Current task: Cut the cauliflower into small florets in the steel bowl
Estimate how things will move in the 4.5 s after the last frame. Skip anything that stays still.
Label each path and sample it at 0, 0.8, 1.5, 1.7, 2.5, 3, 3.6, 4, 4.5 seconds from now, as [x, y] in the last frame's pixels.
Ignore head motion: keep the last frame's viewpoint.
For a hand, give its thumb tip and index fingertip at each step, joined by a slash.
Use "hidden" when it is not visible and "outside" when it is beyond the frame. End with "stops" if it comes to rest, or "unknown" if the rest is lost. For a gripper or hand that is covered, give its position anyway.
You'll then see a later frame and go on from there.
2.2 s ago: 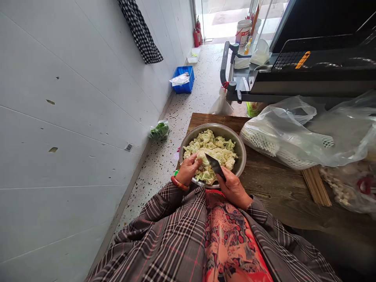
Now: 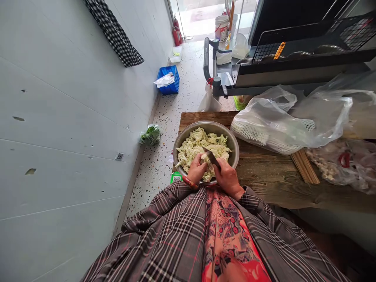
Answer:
cleaver with wooden handle: [213, 159] [220, 145] [222, 153] [223, 155] [238, 148] [262, 154] [250, 160] stops
small cauliflower piece: hidden [198, 156] [197, 156] [194, 158] [202, 153] [194, 145] hidden hidden hidden
right hand: [214, 166]/[210, 164] [218, 150]/[219, 154] [217, 159]/[219, 164] [220, 158]/[220, 164] [234, 151]/[229, 150] [257, 153]/[254, 155] [244, 160]/[244, 163] [246, 159]/[246, 162] [244, 160]/[243, 161]

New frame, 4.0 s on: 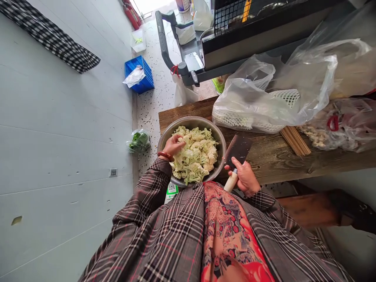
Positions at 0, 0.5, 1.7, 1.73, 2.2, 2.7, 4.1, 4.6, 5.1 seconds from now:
cleaver with wooden handle: [237, 155] [235, 156] [233, 141] [233, 138] [233, 137] [238, 151] [235, 155] [218, 156] [211, 162]
left hand: [187, 144]/[185, 139] [187, 139]/[183, 141] [193, 152]/[188, 154] [190, 151]/[186, 153] [204, 150]/[202, 144] [209, 154]/[210, 151] [209, 156]/[214, 151] [189, 162]/[187, 152] [187, 170]/[180, 155]
right hand: [231, 158]/[232, 159] [228, 159]/[229, 159] [226, 144]/[226, 143] [226, 143]/[227, 142] [226, 140]/[225, 140] [233, 152]/[231, 152] [230, 157]/[228, 157] [217, 161]/[213, 157] [208, 168]/[207, 164]

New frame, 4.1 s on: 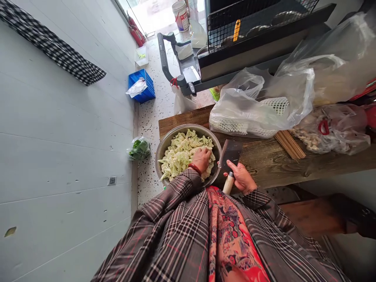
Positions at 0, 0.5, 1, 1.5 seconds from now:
cleaver with wooden handle: [230, 158] [214, 159] [207, 166] [217, 159]
large cauliflower chunk: hidden [187, 161] [183, 163] [175, 179]
left hand: [206, 161]/[211, 155] [186, 166]/[184, 156] [184, 174]/[177, 159] [164, 167]/[176, 162]
right hand: [226, 160]/[224, 161] [212, 164]/[209, 161] [204, 171]/[203, 168] [218, 160]/[211, 163]

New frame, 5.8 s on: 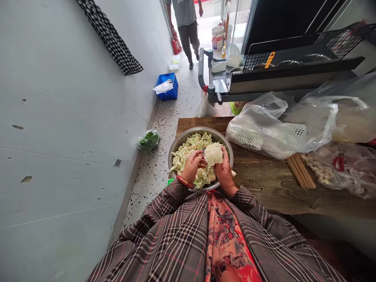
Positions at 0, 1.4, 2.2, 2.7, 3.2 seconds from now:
left hand: [205, 156]/[207, 152] [211, 165]/[208, 150] [214, 165]/[208, 151] [211, 165]/[209, 151] [212, 163]/[207, 152]
right hand: [217, 160]/[220, 149] [214, 164]/[210, 168] [212, 164]/[212, 169] [211, 165]/[212, 171] unknown

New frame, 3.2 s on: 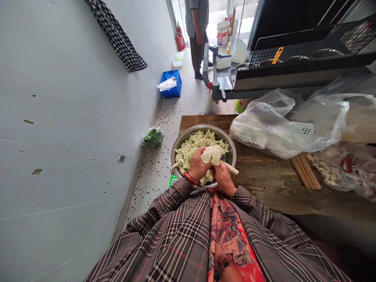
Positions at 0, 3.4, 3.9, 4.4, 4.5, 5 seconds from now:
cleaver with wooden handle: hidden [230, 166] [228, 166] [227, 165] [226, 164] [215, 155]
large cauliflower chunk: [211, 155] [214, 154] [213, 154] [214, 156] [214, 156] [235, 152]
left hand: [214, 160]/[209, 149] [215, 161]/[211, 148] [213, 159]/[209, 149] [214, 160]/[210, 150] [213, 161]/[210, 150] [205, 158]/[205, 153]

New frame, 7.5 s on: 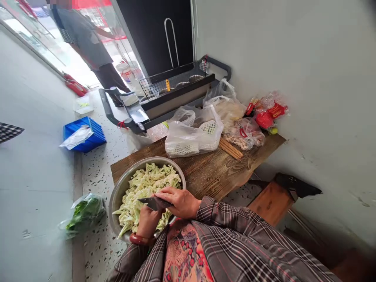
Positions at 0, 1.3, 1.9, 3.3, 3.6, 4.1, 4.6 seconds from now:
cleaver with wooden handle: [156, 203] [177, 180] hidden [163, 197] [165, 192] [173, 186] [177, 188]
cauliflower piece with pale green stem: hidden hidden hidden [149, 196] [157, 202] [156, 206] [158, 208]
left hand: [165, 204]/[163, 205] [157, 207]/[158, 207] [148, 202]/[149, 195] [152, 199]/[151, 192] [161, 208]/[153, 197] [165, 211]/[149, 191] [157, 202]/[160, 197]
right hand: [165, 207]/[155, 196] [171, 191]/[174, 191] unknown

